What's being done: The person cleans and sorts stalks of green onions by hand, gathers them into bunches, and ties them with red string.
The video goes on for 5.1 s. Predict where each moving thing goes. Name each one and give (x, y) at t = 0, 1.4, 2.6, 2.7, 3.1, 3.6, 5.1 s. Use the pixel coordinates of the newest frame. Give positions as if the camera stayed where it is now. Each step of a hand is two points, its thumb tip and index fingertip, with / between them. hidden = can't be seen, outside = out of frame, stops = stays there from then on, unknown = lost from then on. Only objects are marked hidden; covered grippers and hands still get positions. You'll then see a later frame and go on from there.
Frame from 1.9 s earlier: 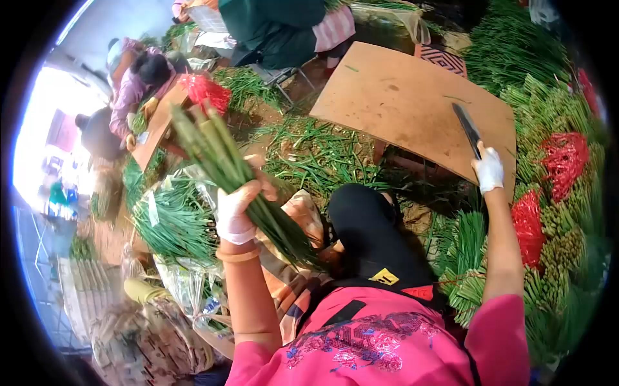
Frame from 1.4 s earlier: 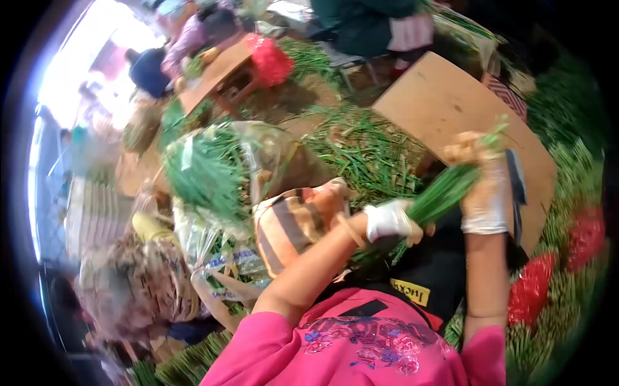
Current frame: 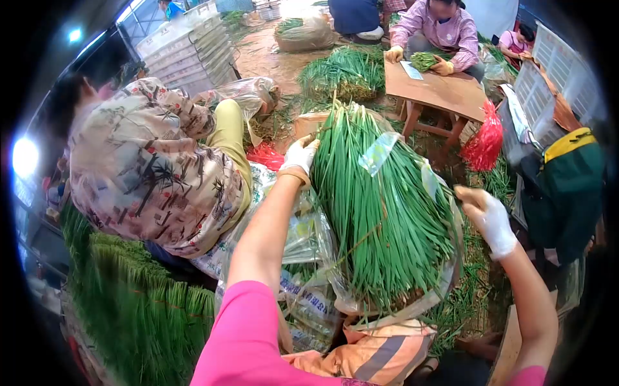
large bunch of untrimmed green onions: hidden (351, 211) (458, 315) (446, 333) (443, 313) (422, 331) (527, 341)
left hand: (316, 141)/(309, 137) (369, 199)/(368, 169) (456, 342)/(479, 285) (455, 336)/(470, 297) (471, 277)/(469, 272) (398, 351)/(386, 317) (523, 320)/(522, 308)
right hand: (468, 208)/(464, 192) (399, 213)/(405, 200) (493, 291)/(496, 265) (492, 299)/(492, 275) (498, 288)/(504, 256) (512, 298)/(509, 260) (488, 360)/(491, 351)

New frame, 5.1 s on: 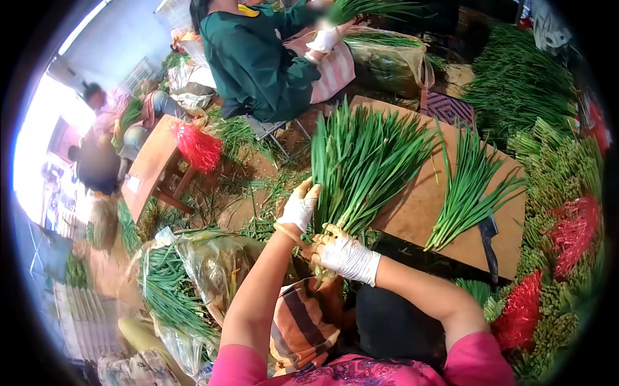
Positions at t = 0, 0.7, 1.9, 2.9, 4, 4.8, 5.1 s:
large bunch of untrimmed green onions: (356, 179) (361, 186) (401, 119) (392, 100) (316, 293) (222, 353) (220, 356)
left hand: (317, 187)/(312, 178) (356, 173)/(346, 163) (441, 17)/outside (336, 76)/(351, 84) (317, 349)/(342, 244) (168, 360)/(162, 349) (169, 367)/(163, 357)
right hand: (322, 260)/(312, 253) (377, 155)/(388, 154) (363, 10)/outside (373, 110)/(370, 91) (286, 146)/(277, 118) (317, 342)/(314, 326) (342, 294)/(346, 274)

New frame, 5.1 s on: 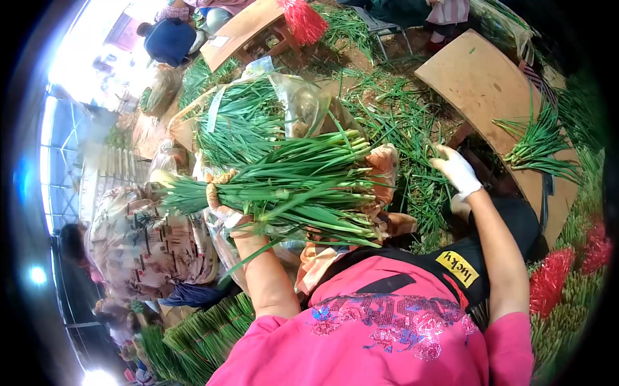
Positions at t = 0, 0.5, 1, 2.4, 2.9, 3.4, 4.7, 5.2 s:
large bunch of untrimmed green onions: (280, 188) (285, 190) (280, 177) (306, 186) (306, 191) (272, 232) (260, 241) (293, 202)
handful of loose leaves and weeds: (266, 210) (269, 218) (308, 212) (499, 143) hidden hidden hidden hidden
left hand: (211, 187)/(209, 175) (215, 186)/(213, 176) (241, 165)/(238, 151) (233, 189)/(235, 177) (237, 191)/(247, 178) (229, 217)/(242, 204) (229, 218)/(243, 206) (221, 212)/(234, 199)
right hand: (434, 159)/(438, 147) (453, 155)/(449, 155) (331, 192)/(315, 158) (503, 119)/(487, 101) (449, 147)/(450, 160) (430, 164)/(427, 164) (391, 199)/(392, 201) (421, 129)/(423, 138)

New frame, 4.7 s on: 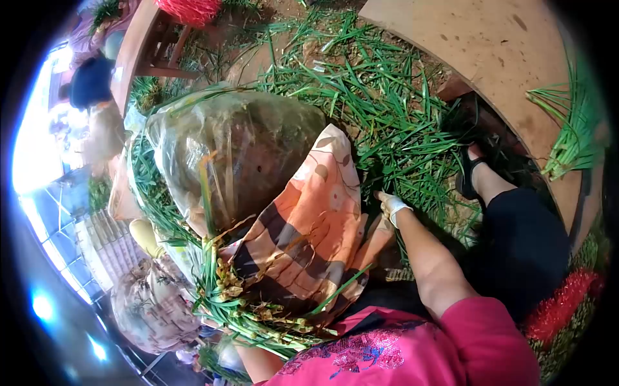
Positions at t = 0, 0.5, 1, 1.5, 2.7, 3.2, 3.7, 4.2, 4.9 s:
large bunch of untrimmed green onions: (237, 307) (244, 275) (198, 371) (189, 383) (271, 251) (273, 246) (271, 258) (276, 252) (271, 254)
loose bunch of thick green onions: hidden hidden hidden hidden (578, 89) (578, 89) (578, 89) (554, 79) (596, 152)
long green onion stalk: hidden (383, 216) outside outside hidden hidden hidden hidden hidden
left hand: (199, 298)/(205, 282) (188, 305)/(190, 292) (182, 371)/(170, 358) (185, 384)/(174, 373) (194, 292)/(188, 282) (195, 289)/(195, 271) (198, 301)/(197, 286) (200, 291)/(196, 281) (198, 286)/(201, 277)
right hand: (374, 192)/(377, 196) (375, 222)/(386, 226) outside (126, 385)/(126, 364) (590, 182)/(594, 145) unknown

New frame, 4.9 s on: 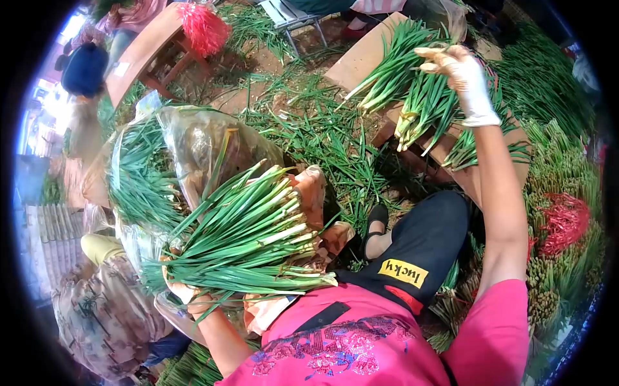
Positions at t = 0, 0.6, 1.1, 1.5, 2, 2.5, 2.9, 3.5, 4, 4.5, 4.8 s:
loose bunch of thick green onions: (427, 101) (427, 101) (427, 101) (437, 96) (428, 98) (437, 103) (437, 103) (439, 111) stops
single green onion stalk: hidden hidden hidden hidden hidden hidden hidden hidden (456, 153) (373, 243) (389, 236)
right hand: (437, 52)/(434, 53) (492, 69)/(480, 65) (420, 141)/(410, 123) (411, 121)/(421, 113) (437, 96)/(433, 88) (426, 127)/(419, 116) (417, 117)/(414, 115) (544, 23)/(532, 9) (462, 155)/(459, 147) (403, 230)/(392, 214) (348, 238)/(341, 224)

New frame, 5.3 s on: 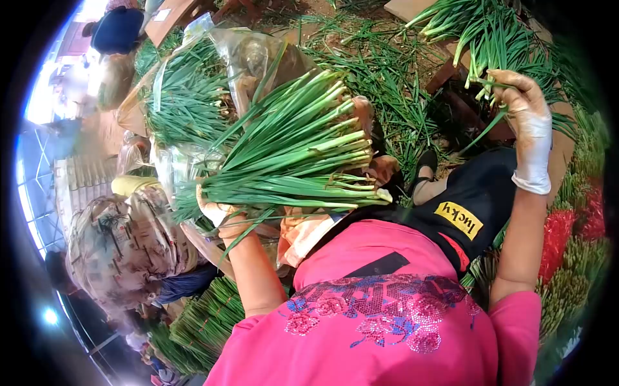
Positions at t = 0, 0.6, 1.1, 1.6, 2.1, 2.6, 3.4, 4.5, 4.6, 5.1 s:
large bunch of untrimmed green onions: (280, 156) (281, 154) (258, 165) (282, 157) (293, 148) (282, 155) (274, 183) (269, 186) (267, 185) (263, 188)
single green onion stalk: (488, 125) (438, 167) (312, 185) (312, 196) (321, 192) hidden hidden hidden hidden hidden
left hand: (195, 189)/(201, 176) (202, 186)/(209, 174) (186, 196)/(197, 177) (199, 191)/(203, 178) (224, 185)/(235, 171) (209, 189)/(215, 178) (190, 202)/(199, 182) (194, 199)/(198, 179) (199, 199)/(202, 181) (187, 201)/(193, 185)
right hand: (504, 88)/(499, 70) (473, 160)/(471, 155) (327, 174)/(325, 167) (408, 174)/(399, 166) (423, 122)/(413, 121) (460, 118)/(454, 117) (472, 109)/(462, 109) (411, 123)/(410, 121) (437, 134)/(438, 132) (382, 100)/(384, 99)

